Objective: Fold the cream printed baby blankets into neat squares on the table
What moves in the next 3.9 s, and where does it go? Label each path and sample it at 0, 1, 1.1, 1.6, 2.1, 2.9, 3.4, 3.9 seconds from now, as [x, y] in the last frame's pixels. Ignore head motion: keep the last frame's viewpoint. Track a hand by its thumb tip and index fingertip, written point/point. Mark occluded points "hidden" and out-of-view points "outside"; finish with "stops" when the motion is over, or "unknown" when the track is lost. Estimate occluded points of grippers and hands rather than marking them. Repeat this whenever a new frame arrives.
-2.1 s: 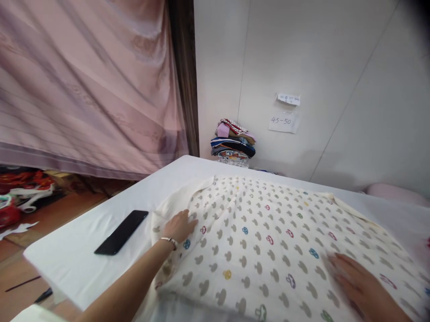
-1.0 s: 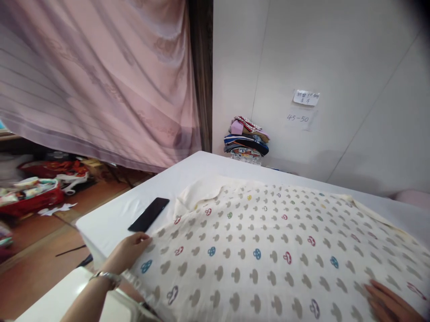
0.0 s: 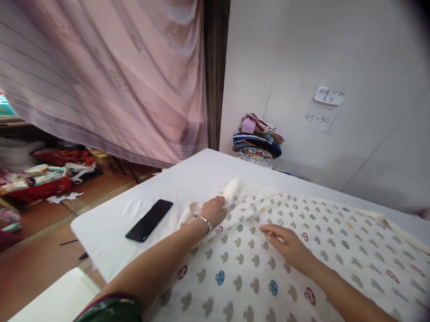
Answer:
cream mushroom-print baby blanket: [292, 255] [277, 253] [278, 253] [298, 262] [292, 265] [292, 279] [295, 279] [287, 285]
left hand: [224, 206]/[222, 202] [198, 192]/[199, 188] [197, 193]/[200, 186] [216, 216]/[226, 208] [237, 211]/[238, 212] [245, 251]/[249, 252] [239, 245]/[239, 245] [187, 281]/[189, 274]
right hand: [268, 235]/[260, 229] [222, 199]/[224, 190] [218, 201]/[220, 192] [250, 228]/[249, 223] [251, 248]/[248, 242] [258, 247]/[254, 242] [258, 238]/[252, 230] [307, 266]/[298, 251]

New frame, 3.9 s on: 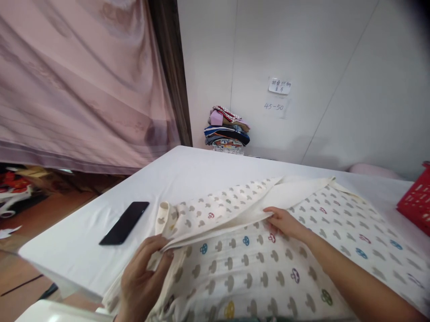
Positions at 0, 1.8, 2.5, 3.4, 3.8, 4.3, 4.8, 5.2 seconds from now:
cream mushroom-print baby blanket: [262, 243] [263, 249] [266, 253] [269, 252] [268, 251] [259, 244] [256, 243] [255, 238]
right hand: [269, 220]/[263, 213] [281, 212]/[278, 210] [273, 235]/[267, 239] [271, 225]/[260, 219] [270, 243]/[259, 237] [279, 223]/[268, 219] [259, 248]/[249, 241] [260, 244]/[252, 237]

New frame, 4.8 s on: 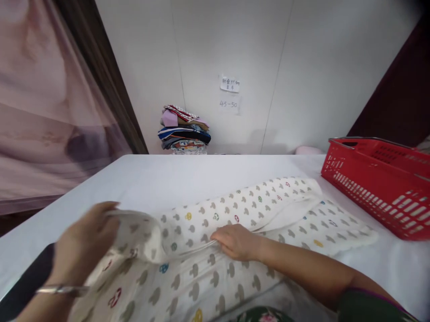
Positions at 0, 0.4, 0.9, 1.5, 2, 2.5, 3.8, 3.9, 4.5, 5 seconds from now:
cream mushroom-print baby blanket: [218, 241] [218, 236] [222, 234] [221, 237] [221, 238] [222, 238] [219, 235] [219, 235] [226, 231] [224, 229]
left hand: [113, 221]/[113, 212] [220, 251]/[218, 234] [209, 252]/[211, 254] [212, 258]/[217, 258] [213, 256]/[217, 256] [211, 256]/[216, 254] unknown
right hand: [223, 244]/[212, 242] [223, 241]/[215, 236] [265, 231]/[259, 226] [285, 206]/[279, 205] [302, 220]/[293, 217] [302, 222]/[292, 219] [266, 233]/[258, 230] [264, 232]/[256, 228] [300, 220]/[296, 220] [313, 183]/[316, 177]

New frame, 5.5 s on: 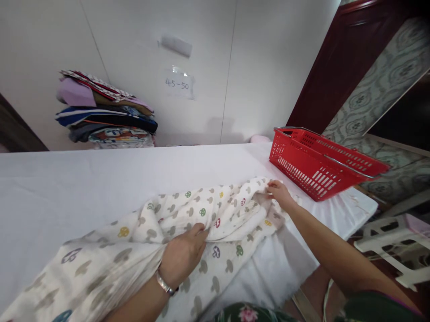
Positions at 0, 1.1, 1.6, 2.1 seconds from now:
right hand: [267, 190]/[268, 186] [276, 205]/[279, 202] [267, 206]/[269, 202] [268, 186]/[267, 186]

